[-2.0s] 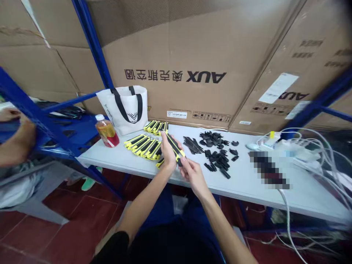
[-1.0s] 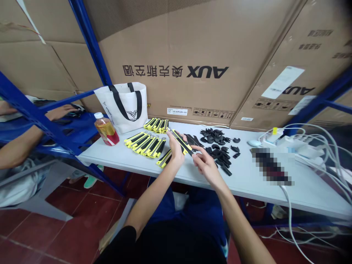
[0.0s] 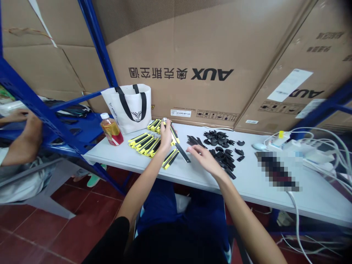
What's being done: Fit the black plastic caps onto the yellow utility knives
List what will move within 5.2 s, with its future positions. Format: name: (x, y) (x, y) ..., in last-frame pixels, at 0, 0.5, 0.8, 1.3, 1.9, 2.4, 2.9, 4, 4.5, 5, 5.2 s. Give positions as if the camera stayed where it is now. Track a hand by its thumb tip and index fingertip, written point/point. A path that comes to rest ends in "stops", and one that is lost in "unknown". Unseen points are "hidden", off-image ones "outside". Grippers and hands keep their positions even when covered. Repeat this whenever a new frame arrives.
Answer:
yellow and black utility knife: (175, 137) (173, 156) (176, 156) (177, 152) (161, 146) stops
bunch of thin black blade strips: (196, 142) (196, 142) (196, 142) (196, 142) (196, 142) (196, 142) (194, 142) (184, 140) (188, 140) stops
left hand: (169, 117)/(170, 123) (181, 136)/(179, 141) (179, 146)/(178, 150) (177, 156)/(174, 150) (179, 125)/(179, 119) (176, 133)/(177, 129) (203, 214)/(195, 214) (212, 159)/(215, 163) (186, 144)/(189, 137) (186, 147)/(187, 141) (186, 147)/(186, 143)
right hand: (188, 148)/(188, 154) (201, 137)/(203, 138) (205, 148)/(203, 147) (207, 155)/(204, 154) (209, 157)/(205, 157) (210, 158)/(210, 156) (194, 153)/(202, 147) (190, 140)/(189, 139) (191, 145)/(188, 143) stops

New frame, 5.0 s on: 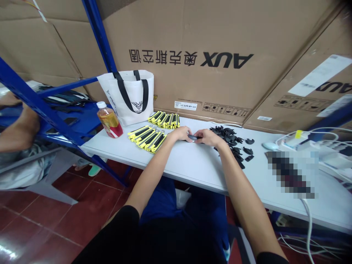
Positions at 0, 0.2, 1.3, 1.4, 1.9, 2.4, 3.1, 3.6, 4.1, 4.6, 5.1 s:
right hand: (196, 142)/(194, 139) (196, 142)/(194, 138) (194, 145)/(194, 139) (194, 145)/(194, 139) (194, 144)/(192, 141) (195, 141)/(192, 138) (199, 139)/(197, 138) (203, 141)/(202, 138) (204, 141)/(201, 137) (202, 141)/(199, 139) (200, 141)/(197, 138)

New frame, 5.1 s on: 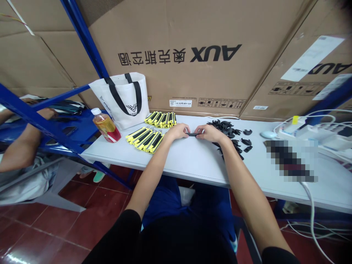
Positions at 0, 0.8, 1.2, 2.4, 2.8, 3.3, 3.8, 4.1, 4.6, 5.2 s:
bunch of thin black blade strips: (193, 134) (191, 133) (191, 134) (193, 133) (195, 120) (193, 118) (193, 118) (192, 121) (192, 126) (191, 126)
left hand: (186, 137)/(189, 134) (186, 136)/(191, 133) (187, 136)/(191, 134) (191, 135)/(193, 133) (187, 114)/(183, 111) (192, 114)/(194, 116) (193, 114)/(195, 115) (195, 118)/(195, 119) (195, 125)/(194, 124) (196, 127)/(194, 125)
right hand: (198, 137)/(195, 135) (194, 136)/(193, 135) (195, 136)/(192, 135) (196, 134)/(195, 133) (196, 127)/(198, 126) (195, 126)/(195, 126) (195, 125)/(195, 126) (193, 124)/(197, 123) (190, 130)/(196, 129) (189, 131)/(195, 129)

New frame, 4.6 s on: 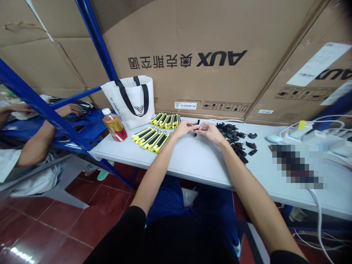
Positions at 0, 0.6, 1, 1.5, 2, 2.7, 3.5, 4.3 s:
left hand: (200, 127)/(199, 125) (200, 128)/(198, 127) (201, 128)/(197, 124) (199, 126)/(198, 117) stops

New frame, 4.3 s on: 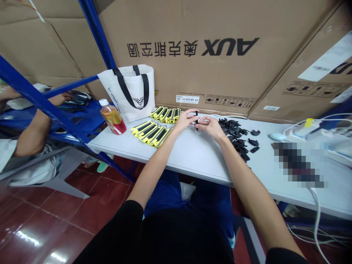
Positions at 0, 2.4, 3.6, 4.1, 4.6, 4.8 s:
left hand: (201, 117)/(199, 112) (195, 207)/(192, 207) (184, 203)/(181, 202) (185, 201)/(184, 200) stops
right hand: (194, 126)/(201, 124) (218, 130)/(215, 129) (236, 127)/(239, 125) unknown

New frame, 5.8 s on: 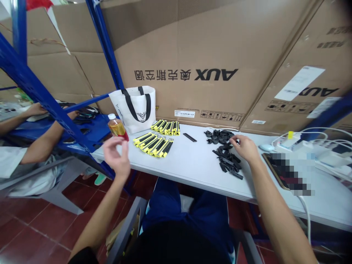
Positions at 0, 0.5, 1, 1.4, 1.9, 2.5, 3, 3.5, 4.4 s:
tea bottle with white cap: (117, 128) (118, 128) (120, 161) (182, 207) (185, 211) (183, 230) (186, 223) (183, 219) (184, 220)
left hand: (125, 143)/(118, 141) (128, 130)/(113, 127) (136, 164)/(120, 154) (188, 220)/(185, 197) (186, 222)/(183, 206) outside/(190, 224) (194, 258)/(192, 215) (191, 253)/(190, 213) (193, 258)/(191, 215)
right hand: (231, 140)/(231, 142) (248, 144)/(244, 143) (214, 172)/(210, 171) (185, 203)/(200, 207) (183, 193)/(199, 205) (191, 230)/(199, 219) (200, 231)/(200, 203) (190, 212)/(203, 207) (215, 222)/(198, 212)

